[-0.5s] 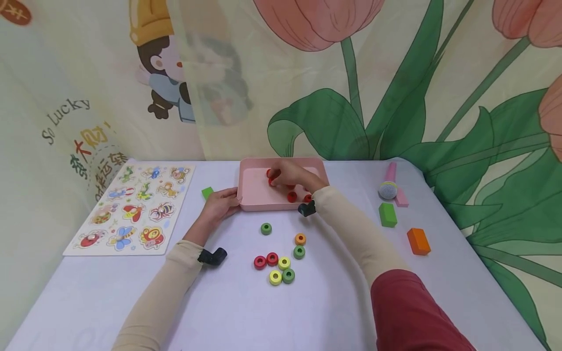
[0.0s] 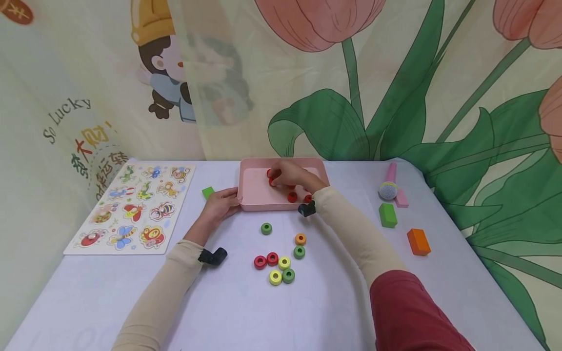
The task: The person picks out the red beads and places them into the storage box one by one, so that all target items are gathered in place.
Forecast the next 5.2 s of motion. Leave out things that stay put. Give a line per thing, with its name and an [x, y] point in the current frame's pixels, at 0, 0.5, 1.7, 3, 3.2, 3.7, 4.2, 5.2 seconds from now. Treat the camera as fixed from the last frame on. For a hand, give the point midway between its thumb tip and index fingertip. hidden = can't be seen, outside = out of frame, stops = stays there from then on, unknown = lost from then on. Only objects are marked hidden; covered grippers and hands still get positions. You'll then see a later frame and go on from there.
red bead: [272, 258] [272, 258] [271, 260] [275, 190] stops
right hand: [268, 181] [269, 191] [266, 263] [272, 190] [271, 190] [270, 192] [270, 191] [256, 258]

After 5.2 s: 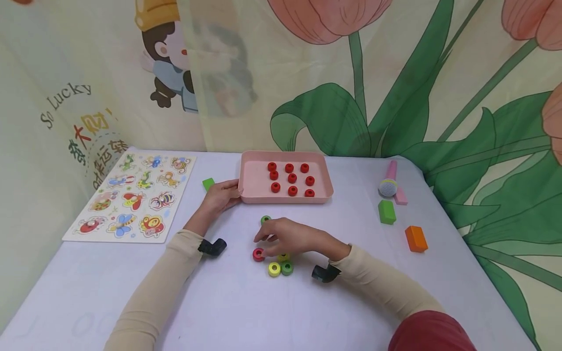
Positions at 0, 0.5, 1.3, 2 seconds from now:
red bead: [258, 254] [257, 255] [260, 177] [254, 167]
right hand: [257, 250] [252, 260] [257, 179] [251, 170]

